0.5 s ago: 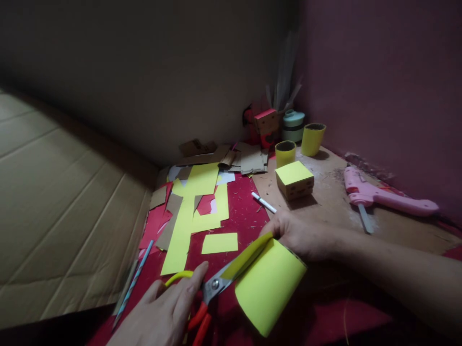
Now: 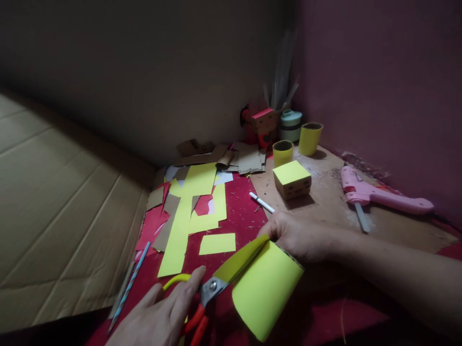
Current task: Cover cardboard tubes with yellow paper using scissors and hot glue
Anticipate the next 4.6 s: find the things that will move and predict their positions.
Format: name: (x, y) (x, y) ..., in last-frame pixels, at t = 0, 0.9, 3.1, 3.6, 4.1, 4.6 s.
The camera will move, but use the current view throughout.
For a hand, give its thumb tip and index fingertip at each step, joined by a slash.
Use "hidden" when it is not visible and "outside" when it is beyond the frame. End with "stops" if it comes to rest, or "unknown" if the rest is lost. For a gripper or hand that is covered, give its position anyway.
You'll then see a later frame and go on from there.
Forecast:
yellow paper-covered cardboard tube: (267, 289) (269, 294) (269, 276) (265, 255) (274, 224) (261, 250)
scissors with yellow and red handles: (213, 286) (212, 288) hidden (205, 230) (199, 212) (191, 216)
small yellow paper offcut: hidden hidden hidden (257, 222) (245, 225) (245, 225)
right hand: (257, 277)/(248, 271) (268, 275)/(252, 275) (267, 265)/(264, 265) (262, 250)/(261, 251) (256, 217)/(248, 218) (257, 234)/(242, 228)

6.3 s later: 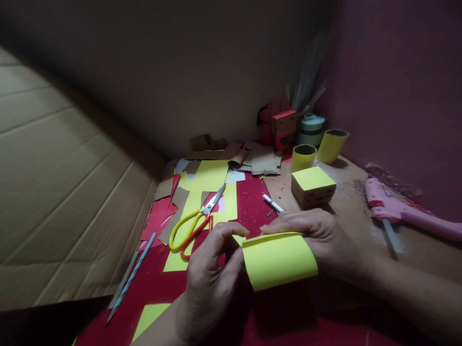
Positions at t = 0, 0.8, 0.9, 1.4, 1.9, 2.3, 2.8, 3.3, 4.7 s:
yellow paper-covered cardboard tube: (279, 261) (277, 265) (276, 265) (276, 268) (275, 268) (270, 264) (264, 260) (268, 263) (265, 254)
left hand: (241, 248)/(247, 239) (245, 250)/(252, 252) (245, 249)/(252, 253) (248, 252)/(256, 254) (250, 251)/(254, 256) (251, 250)/(248, 250) (240, 245)/(246, 250) (238, 252)/(249, 255) (240, 248)/(251, 245)
right hand: (274, 242)/(260, 234) (271, 246)/(257, 240) (271, 246)/(256, 239) (269, 250)/(256, 240) (268, 249)/(252, 213) (269, 250)/(253, 215) (294, 236)/(265, 234) (269, 241)/(258, 227) (263, 230)/(267, 239)

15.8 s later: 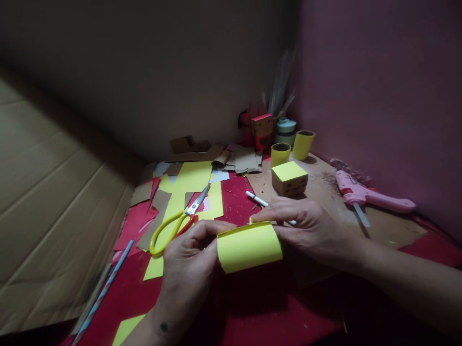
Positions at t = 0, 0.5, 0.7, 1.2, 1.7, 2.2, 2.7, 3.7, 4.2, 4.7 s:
yellow paper-covered cardboard tube: (249, 248) (254, 250) (256, 250) (259, 257) (253, 250) (251, 245) (235, 213) (237, 220) (234, 218) (234, 223)
left hand: (235, 238)/(235, 232) (234, 242)/(238, 238) (235, 243)/(239, 239) (237, 248)/(244, 237) (223, 248)/(245, 244) (228, 255)/(251, 243) (230, 219)/(210, 201) (234, 228)/(214, 201) (227, 221)/(213, 202) (241, 224)/(217, 200)
right hand: (268, 228)/(249, 224) (270, 231)/(254, 229) (272, 232)/(252, 230) (275, 232)/(258, 237) (278, 214)/(274, 184) (261, 232)/(263, 242) (242, 216)/(238, 214) (241, 230)/(229, 215) (245, 225)/(236, 219) (243, 231)/(240, 231)

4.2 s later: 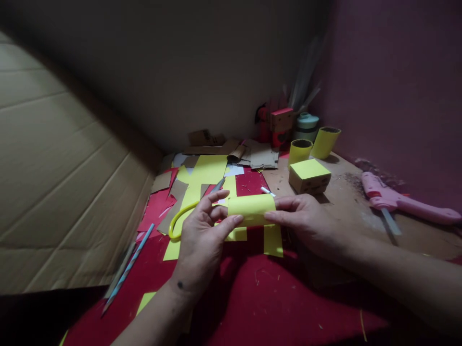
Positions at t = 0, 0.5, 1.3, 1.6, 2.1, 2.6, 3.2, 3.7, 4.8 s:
left hand: (244, 213)/(230, 194) (258, 217)/(233, 192) (241, 212)/(225, 192) (254, 218)/(229, 192) (253, 222)/(234, 195) (250, 217)/(235, 194) (241, 209)/(227, 192) (259, 218)/(236, 196) (240, 210)/(236, 188)
right hand: (263, 219)/(253, 212) (260, 224)/(257, 224) (265, 218)/(257, 212) (263, 224)/(252, 216) (263, 225)/(253, 215) (266, 218)/(255, 206) (273, 195)/(269, 215) (262, 223)/(251, 212) (268, 214)/(275, 180)

